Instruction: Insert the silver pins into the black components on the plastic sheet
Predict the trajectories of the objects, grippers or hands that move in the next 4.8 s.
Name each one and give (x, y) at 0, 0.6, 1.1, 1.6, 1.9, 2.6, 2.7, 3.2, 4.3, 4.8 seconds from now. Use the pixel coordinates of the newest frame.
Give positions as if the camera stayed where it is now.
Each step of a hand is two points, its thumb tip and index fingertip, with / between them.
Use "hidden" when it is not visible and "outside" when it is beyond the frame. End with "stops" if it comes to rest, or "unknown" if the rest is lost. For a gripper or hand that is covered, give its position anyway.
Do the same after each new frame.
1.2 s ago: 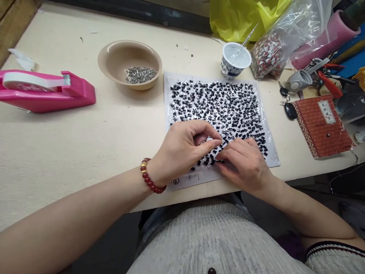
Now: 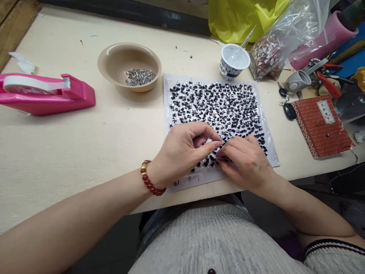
handful of silver pins: (206, 142) (206, 141) (206, 140) (191, 131) (182, 126) (157, 111) (160, 113) hidden hidden hidden
left hand: (218, 144)/(220, 145) (218, 144)/(220, 145) (221, 144)/(221, 145) (221, 137)/(220, 139) (206, 111)/(214, 116) (167, 90)/(177, 98) (169, 98)/(179, 99) (165, 93)/(178, 99) (169, 115)/(168, 141) (180, 124)/(171, 141)
right hand: (220, 155)/(221, 158) (221, 153)/(221, 157) (236, 144)/(235, 149) (226, 136)/(225, 138) (232, 131)/(233, 139) (224, 151)/(223, 156) (224, 150)/(224, 156) (223, 137)/(224, 142) (213, 127)/(215, 134) (213, 127)/(214, 134)

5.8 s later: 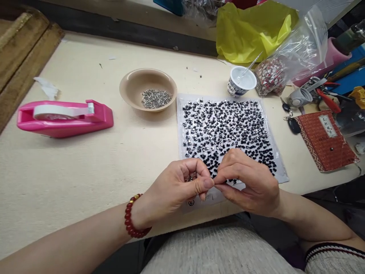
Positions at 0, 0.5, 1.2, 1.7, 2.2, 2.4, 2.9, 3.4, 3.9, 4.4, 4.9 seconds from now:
handful of silver pins: (192, 177) hidden hidden (187, 165) (193, 184) (193, 183) (193, 179) (193, 175) (192, 174) (193, 180) (194, 187)
left hand: (220, 178)/(206, 186) (206, 157)/(215, 161) (197, 149)/(194, 180) (209, 163)/(201, 174) (222, 197)/(205, 196) (222, 191)/(205, 194) (216, 171)/(218, 190) (217, 173)/(216, 180) (216, 172)/(216, 177) (213, 167)/(200, 185) (225, 192)/(209, 197)
right hand: (216, 181)/(216, 186) (242, 144)/(241, 149) (230, 142)/(230, 147) (230, 142)/(231, 147) (216, 191)/(215, 193) (216, 194)/(216, 194) (239, 159)/(238, 164) (235, 143)/(236, 148) (234, 143)/(235, 148) (234, 143)/(236, 149) (229, 177)/(229, 174)

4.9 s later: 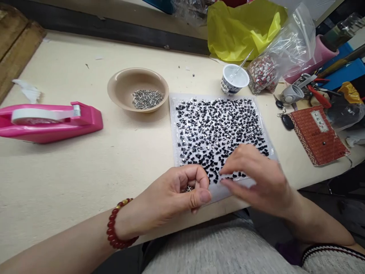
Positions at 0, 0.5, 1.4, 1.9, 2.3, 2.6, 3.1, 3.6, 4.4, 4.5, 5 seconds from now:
handful of silver pins: (189, 188) (191, 196) hidden hidden hidden hidden (133, 127) (180, 152) (185, 162) (182, 160) (174, 151)
left hand: (219, 191)/(204, 197) (225, 208)/(208, 205) (164, 128)/(168, 132) (171, 134)/(177, 132) (177, 131)/(167, 152) (168, 126)/(163, 148) (140, 111)/(138, 123) (180, 133)/(182, 144) (172, 133)/(204, 141) (170, 132)/(208, 139) (170, 136)/(185, 132)
right hand: (224, 175)/(224, 173) (215, 197)/(217, 203) (201, 153)/(203, 158) (199, 152)/(202, 158) (198, 153)/(202, 157) (198, 154)/(202, 158) (210, 156)/(212, 159) (193, 167)/(188, 170) (190, 163)/(192, 162) (183, 162)/(186, 164) unknown

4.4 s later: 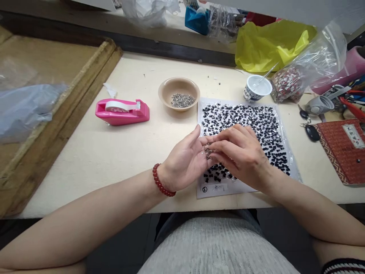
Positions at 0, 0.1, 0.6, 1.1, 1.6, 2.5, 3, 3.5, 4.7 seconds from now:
handful of silver pins: (208, 151) (206, 148) (201, 140) (201, 143) (202, 146) hidden hidden hidden hidden
left hand: (200, 127)/(226, 135) (199, 126)/(230, 134) (199, 128)/(212, 126) (206, 133)/(209, 144) (218, 148)/(214, 145) (201, 127)/(204, 131) (202, 131)/(209, 129) (203, 126)/(202, 144) (220, 154)/(210, 160)

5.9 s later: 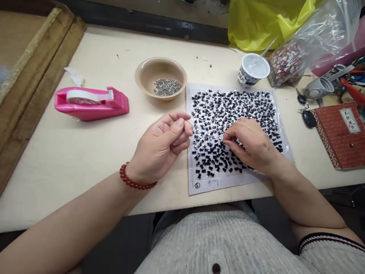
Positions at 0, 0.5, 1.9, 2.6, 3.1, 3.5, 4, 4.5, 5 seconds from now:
handful of silver pins: hidden hidden (193, 152) hidden hidden hidden (196, 171) hidden hidden
left hand: (185, 120)/(191, 117) (196, 123)/(191, 140) (215, 151)/(209, 157) (187, 123)/(192, 126) (199, 129)/(195, 134) (206, 140)/(203, 142) (224, 188)/(205, 185) (193, 127)/(200, 130) (190, 120)/(193, 137)
right hand: (228, 138)/(228, 142) (220, 140)/(222, 144) (216, 155)/(217, 152) (232, 137)/(232, 142) (229, 138)/(231, 144) (229, 140)/(231, 141) (214, 178)/(210, 176) (234, 140)/(234, 146) (225, 139)/(226, 144)

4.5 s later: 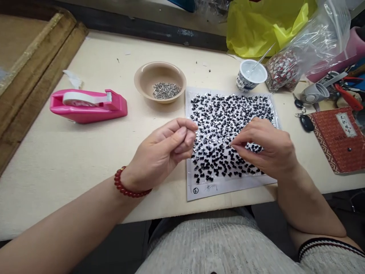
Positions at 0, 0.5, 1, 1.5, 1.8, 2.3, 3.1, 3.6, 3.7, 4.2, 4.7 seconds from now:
left hand: (192, 131)/(199, 133) (189, 124)/(192, 141) (193, 128)/(193, 137) (209, 149)/(198, 157) (206, 138)/(192, 153) (194, 124)/(186, 151) (191, 143)/(179, 157) (168, 125)/(173, 122) (170, 122)/(173, 133) (176, 128)/(182, 131) (181, 130)/(185, 126)
right hand: (234, 144)/(233, 149) (224, 143)/(225, 147) (223, 143)/(224, 147) (217, 161)/(219, 157) (204, 169)/(207, 166) (181, 162)/(190, 148) (190, 150)/(188, 157) (203, 154)/(205, 160) (201, 153)/(203, 158) (199, 154)/(203, 157) (230, 135)/(228, 138)

